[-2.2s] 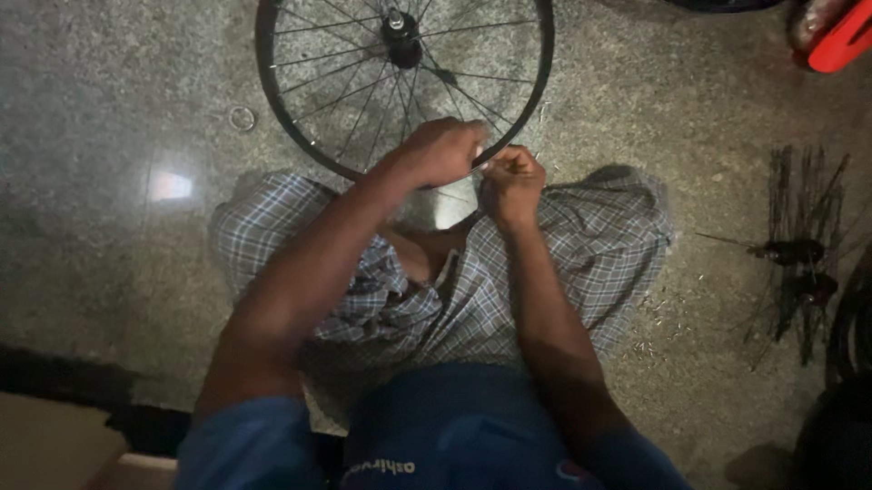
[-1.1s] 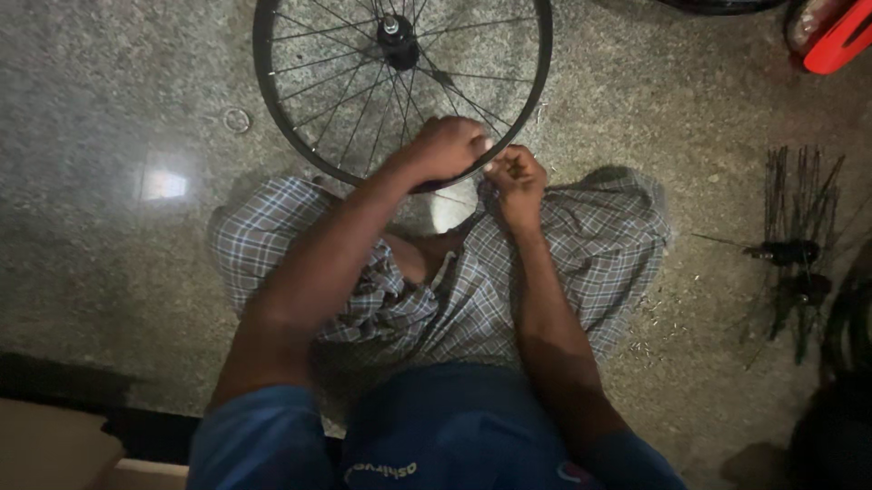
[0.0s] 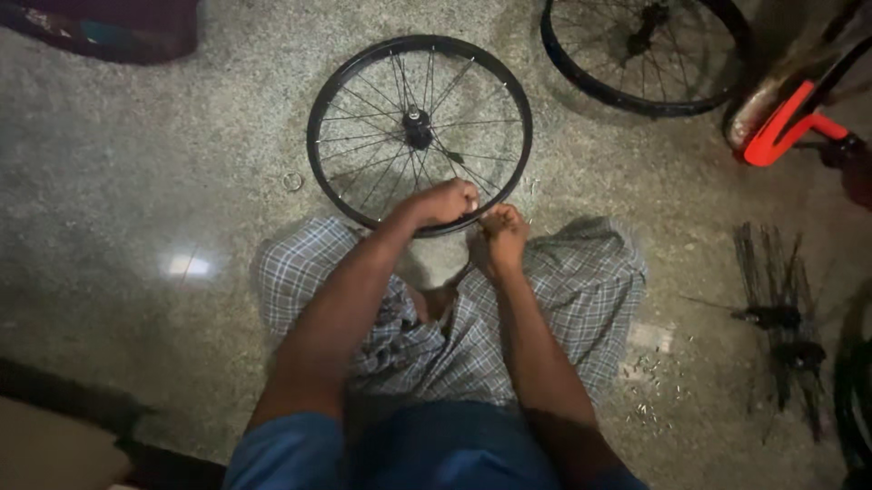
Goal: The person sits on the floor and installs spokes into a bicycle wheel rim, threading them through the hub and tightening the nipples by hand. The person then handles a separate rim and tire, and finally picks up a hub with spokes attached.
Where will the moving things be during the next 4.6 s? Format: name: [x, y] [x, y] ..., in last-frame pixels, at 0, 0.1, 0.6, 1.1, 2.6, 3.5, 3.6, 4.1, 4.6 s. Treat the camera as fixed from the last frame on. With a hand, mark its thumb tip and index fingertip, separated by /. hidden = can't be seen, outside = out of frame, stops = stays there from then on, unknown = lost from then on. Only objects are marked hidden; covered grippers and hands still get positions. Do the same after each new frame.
black spoked bicycle wheel: [418, 132] [418, 129] [419, 119] [411, 162] [400, 135] stops
left hand: [476, 207]/[476, 207] [479, 206]/[478, 206] [484, 196]/[475, 202] [471, 186]/[460, 203] [435, 201]/[447, 183] [459, 203]/[455, 186] [464, 197]/[458, 186] [465, 184]/[461, 188] [465, 184]/[462, 192]
right hand: [485, 217]/[489, 216] [487, 218]/[490, 214] [495, 209]/[497, 213] [474, 209]/[481, 205] [496, 191]/[489, 186] [496, 188]/[489, 187] [492, 191]/[484, 188] [485, 198]/[486, 191] [483, 200]/[488, 191]

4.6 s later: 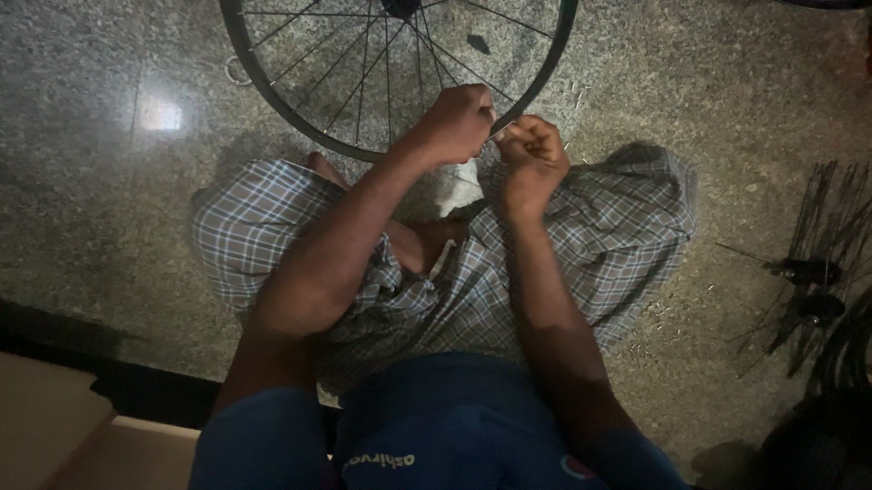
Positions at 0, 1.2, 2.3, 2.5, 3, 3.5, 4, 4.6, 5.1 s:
black spoked bicycle wheel: [398, 27] [402, 10] [404, 4] [407, 4] [417, 2] [419, 1] outside outside outside
left hand: [490, 112]/[484, 121] [495, 110]/[488, 120] [494, 112]/[491, 127] [503, 104]/[486, 122] [495, 114]/[491, 117] [496, 123]/[496, 127] [507, 112]/[491, 117] [497, 116]/[491, 120] [504, 110]/[487, 117]
right hand: [511, 136]/[521, 123] [502, 136]/[512, 127] [501, 134]/[501, 130] [497, 137]/[501, 131] stops

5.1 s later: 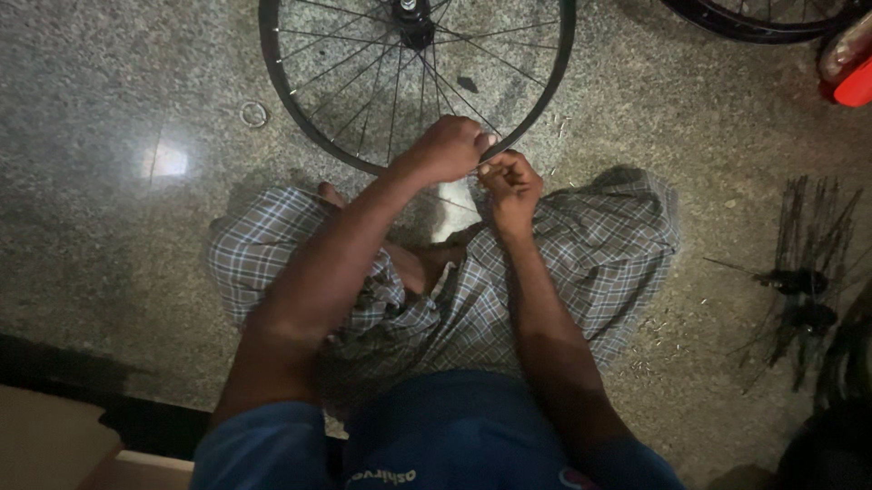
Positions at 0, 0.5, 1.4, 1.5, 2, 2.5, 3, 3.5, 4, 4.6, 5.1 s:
black spoked bicycle wheel: [417, 37] [419, 35] [420, 30] [421, 32] [410, 34] [392, 41] [393, 32] [391, 32] [407, 23] [411, 24] [412, 30]
left hand: [489, 138]/[474, 145] [480, 147]/[474, 150] [481, 142]/[469, 146] [484, 141]/[469, 150] [448, 154]/[438, 158] [433, 70]/[416, 85] [431, 72]/[436, 69] [432, 64]/[437, 75] [420, 65]/[423, 72] [456, 84]/[460, 61] [472, 33]/[474, 29]
right hand: [490, 168]/[491, 163] [489, 169]/[491, 162] [487, 169]/[487, 163] [489, 169]/[488, 163] [492, 167]/[489, 166] [511, 133]/[515, 129] [451, 42]/[438, 34] [441, 3]/[443, 33] outside/[452, 2] [496, 35]/[487, 37] [542, 75]/[547, 66]

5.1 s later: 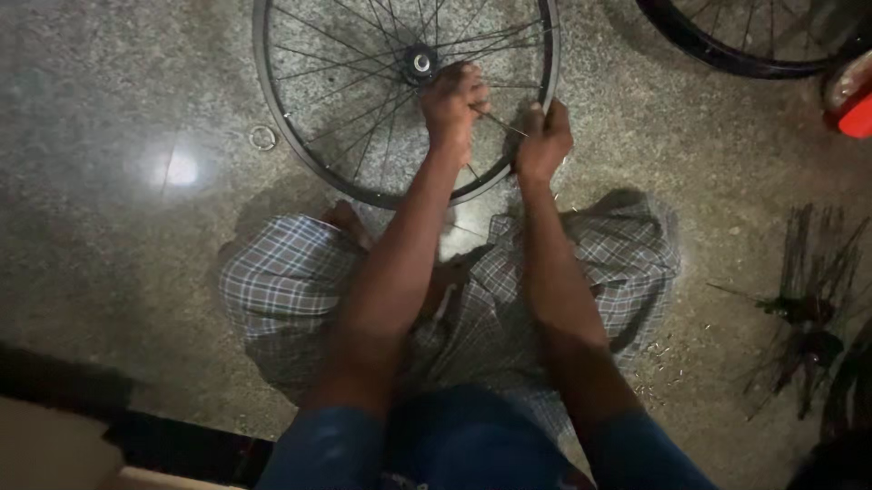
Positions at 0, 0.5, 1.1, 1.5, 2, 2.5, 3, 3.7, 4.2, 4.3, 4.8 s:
black spoked bicycle wheel: [411, 65] [401, 68] [397, 71] [403, 72] [396, 76] [391, 83] [417, 81] [414, 79] stops
left hand: [469, 69]/[472, 64] [471, 79]/[481, 72] [447, 114]/[445, 117] [428, 117]/[442, 120] [423, 204]/[417, 191] [451, 182]/[444, 180] [488, 161]/[478, 156] [490, 157]/[477, 145] stops
right hand: [538, 107]/[543, 99] [551, 99]/[548, 93] [549, 92]/[546, 90] [546, 96]/[545, 96] [537, 99]/[536, 98] [553, 152]/[554, 134] [599, 131]/[596, 128] [502, 197]/[505, 192] [494, 196]/[498, 198] [503, 192]/[508, 191] [501, 193]/[502, 192]

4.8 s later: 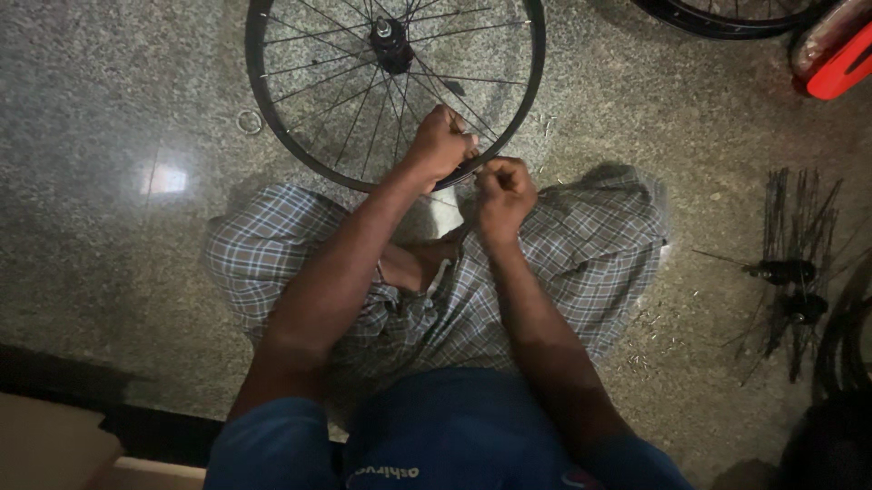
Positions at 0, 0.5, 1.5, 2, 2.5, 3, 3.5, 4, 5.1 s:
left hand: [475, 137]/[463, 128] [477, 139]/[465, 131] [480, 152]/[472, 155] [485, 148]/[476, 155] [478, 154]/[471, 153] [483, 145]/[469, 158] [470, 145]/[451, 126] [466, 136]/[450, 134] [480, 149]/[476, 163]
right hand: [489, 171]/[490, 169] [484, 172]/[497, 165] [486, 169]/[489, 164] [486, 167]/[490, 164] [488, 167]/[491, 162] [487, 166]/[490, 159] [486, 167]/[488, 162] [464, 180]/[466, 179] [549, 163]/[556, 164]

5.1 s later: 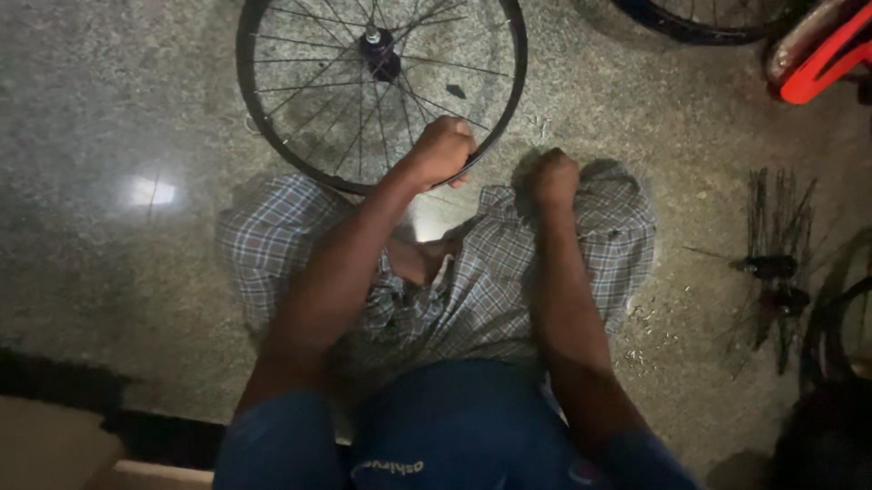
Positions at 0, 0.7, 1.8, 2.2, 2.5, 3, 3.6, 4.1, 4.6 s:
right hand: [537, 165]/[544, 166] [527, 166]/[538, 168] [479, 169]/[483, 167] [479, 167]/[484, 165] [483, 164]/[489, 158] stops

